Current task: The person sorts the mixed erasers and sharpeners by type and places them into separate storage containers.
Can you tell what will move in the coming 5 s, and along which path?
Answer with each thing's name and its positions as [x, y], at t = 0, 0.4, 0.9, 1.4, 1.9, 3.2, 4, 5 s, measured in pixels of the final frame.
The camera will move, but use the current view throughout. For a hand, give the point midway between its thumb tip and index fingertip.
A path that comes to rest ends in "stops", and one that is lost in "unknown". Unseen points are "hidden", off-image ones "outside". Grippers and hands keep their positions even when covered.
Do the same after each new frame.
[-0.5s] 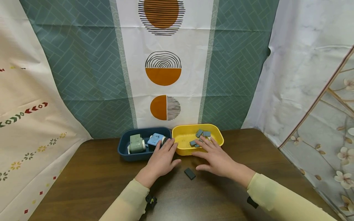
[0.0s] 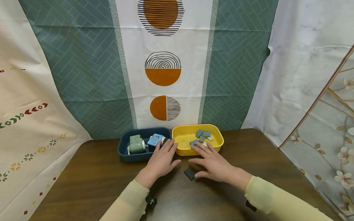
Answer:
dark rectangular eraser: [190, 174] [190, 174] [190, 174] [191, 175] [191, 174] [192, 163] [194, 149] [195, 138]
right hand: [191, 169] [189, 172] [188, 173] [190, 174] [190, 174] [191, 165] [193, 151] [195, 138]

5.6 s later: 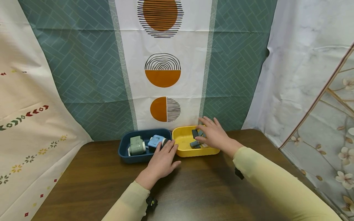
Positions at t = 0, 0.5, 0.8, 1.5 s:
dark rectangular eraser: [195, 134] [195, 131] [196, 131] [195, 142]

